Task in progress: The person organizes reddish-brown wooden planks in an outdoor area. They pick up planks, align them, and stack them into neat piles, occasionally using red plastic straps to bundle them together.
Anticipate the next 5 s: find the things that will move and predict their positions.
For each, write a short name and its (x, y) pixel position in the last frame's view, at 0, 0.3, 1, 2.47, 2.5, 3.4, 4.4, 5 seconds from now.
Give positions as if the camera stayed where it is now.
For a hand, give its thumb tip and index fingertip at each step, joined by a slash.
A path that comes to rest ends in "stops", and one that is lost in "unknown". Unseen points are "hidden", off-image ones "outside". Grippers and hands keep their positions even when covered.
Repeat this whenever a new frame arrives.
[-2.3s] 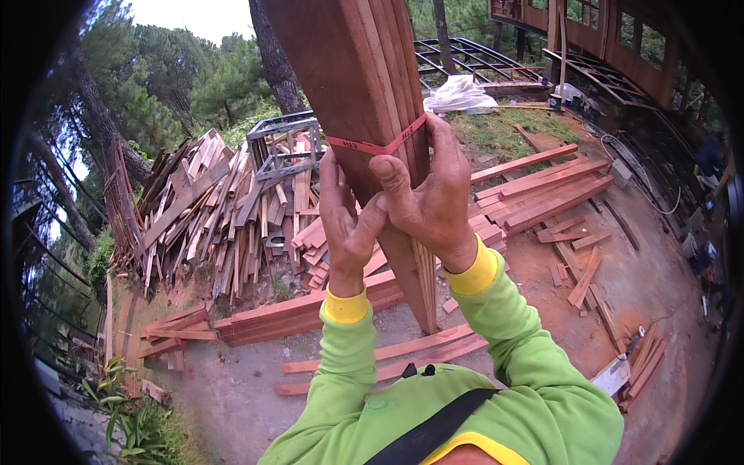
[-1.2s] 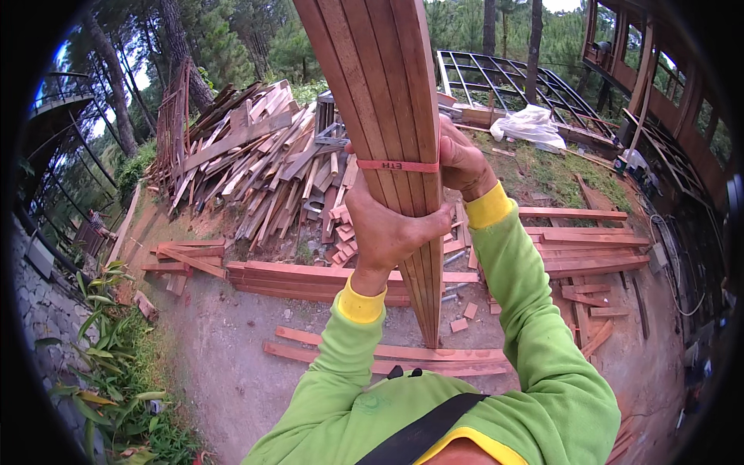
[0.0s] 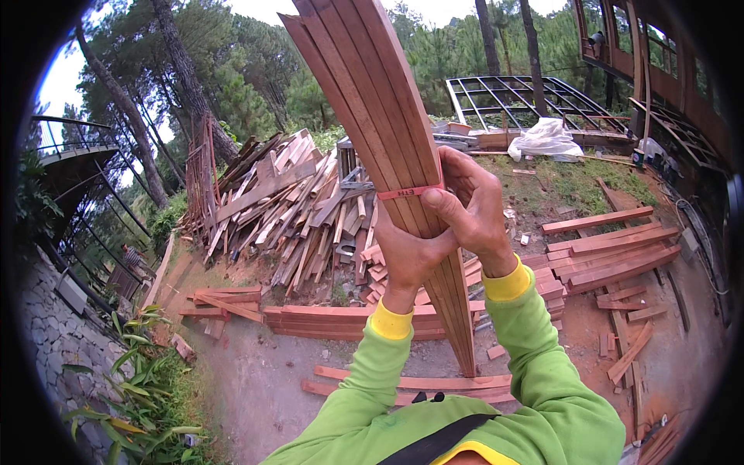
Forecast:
strapped bundle of reddish-brown planks: (418, 215) (431, 193) (484, 232) (282, 353) (280, 358) (255, 374) (281, 359) (317, 343)
left hand: (463, 221)/(416, 181) (411, 198)/(415, 163) (450, 226)/(404, 174) (246, 343)/(243, 339) (244, 345)/(241, 341) (217, 358)/(218, 357) (251, 353)/(253, 356) (277, 346)/(275, 342)
right hand: (423, 194)/(428, 150) (450, 191)/(446, 150) (483, 190)/(458, 173) (392, 361)/(388, 367) (391, 363)/(387, 369) (336, 369)/(337, 375) (315, 354)/(321, 361) (302, 371)/(307, 374)

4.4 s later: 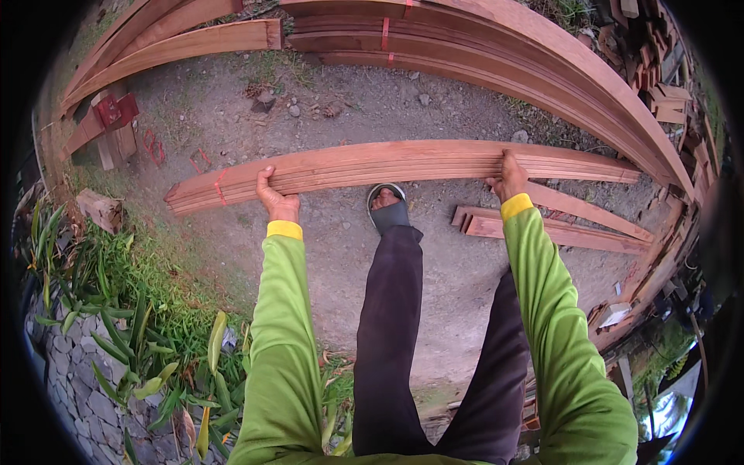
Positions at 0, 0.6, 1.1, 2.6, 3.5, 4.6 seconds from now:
strapped bundle of reddish-brown planks: (395, 162) (493, 142) stops
strapped bundle of long reddish-brown planks: (523, 38) (523, 38) (569, 67) (535, 30) stops
long reddish-brown plank: (546, 31) (546, 31) (552, 44) outside stops
red plastic strap: (385, 33) (385, 33) (385, 33) (385, 33) (367, 25) (344, 46)
left hand: (268, 167)/(269, 164) (374, 120)/(354, 102) (523, 53)/(543, 15) (474, 65)/(491, 30) (328, 42)/(309, 3) (296, 59)/(315, 26)
right hand: (506, 145)/(504, 156) (499, 217)/(498, 213) (508, 349)/(519, 339) (497, 346)/(504, 338) (494, 343)/(499, 338) (481, 344)/(487, 340)

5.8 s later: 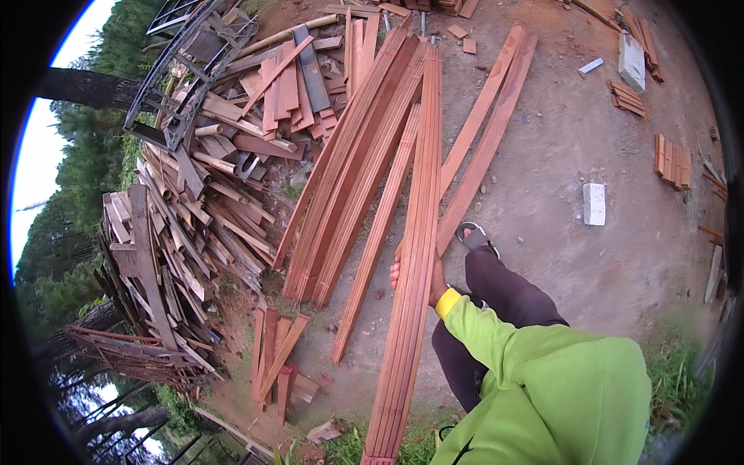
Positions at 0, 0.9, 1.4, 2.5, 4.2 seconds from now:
bundle of long reddish-brown planks: (418, 244) (466, 199) hidden hidden hidden
right hand: (438, 238)/(399, 258) (444, 170)/(413, 163) unknown

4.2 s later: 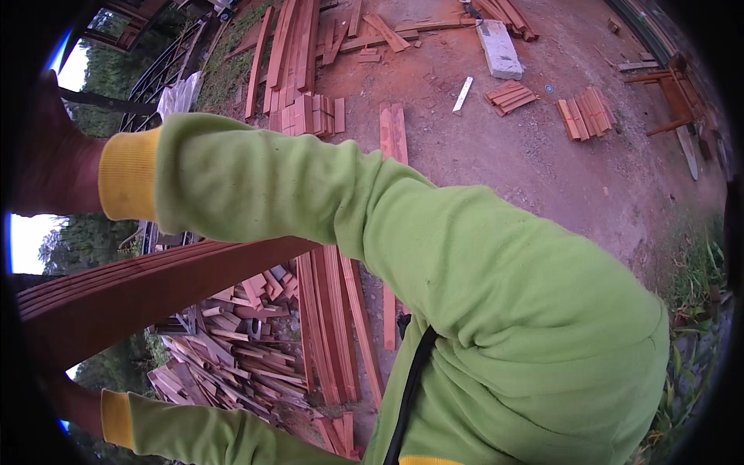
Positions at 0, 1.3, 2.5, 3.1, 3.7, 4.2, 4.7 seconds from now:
bundle of long reddish-brown planks: (163, 285) (205, 205) (371, 345) (328, 253) (358, 155) (313, 135) (299, 123)
right hand: (60, 117)/(70, 119) (401, 158)/(406, 166) (381, 249)/(368, 264) (320, 104)/(302, 118) outside unknown

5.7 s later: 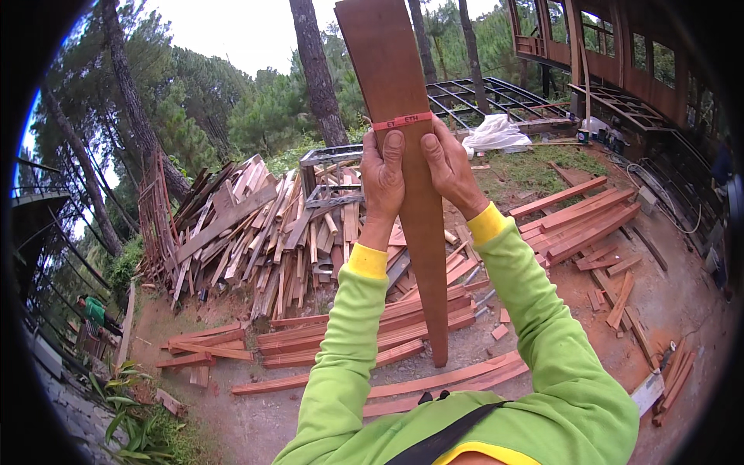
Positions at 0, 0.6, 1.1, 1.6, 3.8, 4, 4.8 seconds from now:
bundle of long reddish-brown planks: (418, 198) (429, 188) (415, 166) (414, 158) (362, 278) (385, 276) (308, 397)
red plastic strap: (402, 121) (406, 67) outside outside hidden hidden hidden
left hand: (394, 136)/(396, 126) (380, 61)/(399, 61) outside outside unknown
right hand: (433, 137)/(422, 118) (421, 60)/(412, 70) outside/(386, 8) outside (405, 315)/(416, 283) (401, 315)/(410, 285) (379, 379)/(367, 355)

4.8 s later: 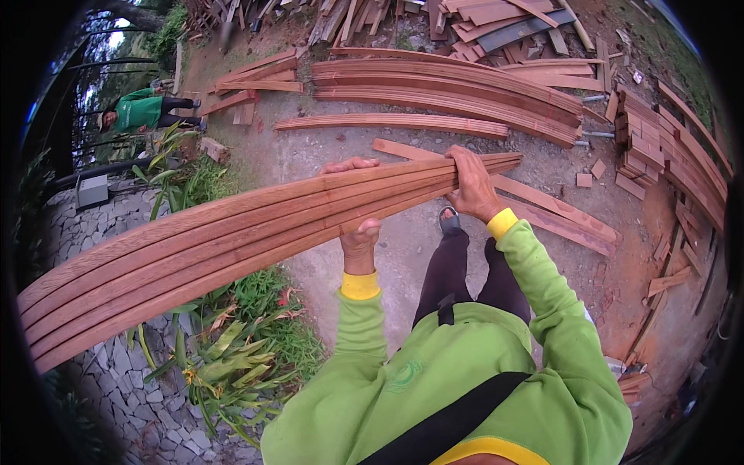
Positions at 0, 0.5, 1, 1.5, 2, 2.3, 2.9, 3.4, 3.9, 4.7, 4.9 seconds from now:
bundle of long reddish-brown planks: (337, 203) (303, 247) (364, 223) (384, 200) (410, 168) (432, 151) (434, 130) (448, 135) (471, 120) stops
flat reddish-brown plank: (506, 184) (506, 184) (506, 184) (506, 184) (506, 184) (506, 184) (506, 184) (506, 184) (450, 165) (489, 185) (495, 188)
left hand: (381, 225)/(340, 164) (323, 240)/(303, 202) (292, 267)/(288, 229) (263, 254)/(260, 239) (352, 170)/(353, 163) (378, 141)/(383, 139) (395, 125)/(399, 132) (404, 139)/(401, 132) (423, 161)/(426, 146) (416, 179)/(417, 161) (416, 179)/(415, 160)
right hand: (449, 190)/(449, 153) (454, 189)/(451, 162) (454, 196)/(439, 168) (434, 193)/(424, 175) (493, 178)/(489, 157) (503, 171)/(501, 152) (506, 152)/(507, 137) (504, 151)/(497, 134) (498, 177)/(496, 164) (500, 146)/(499, 135) (494, 139)/(498, 134)

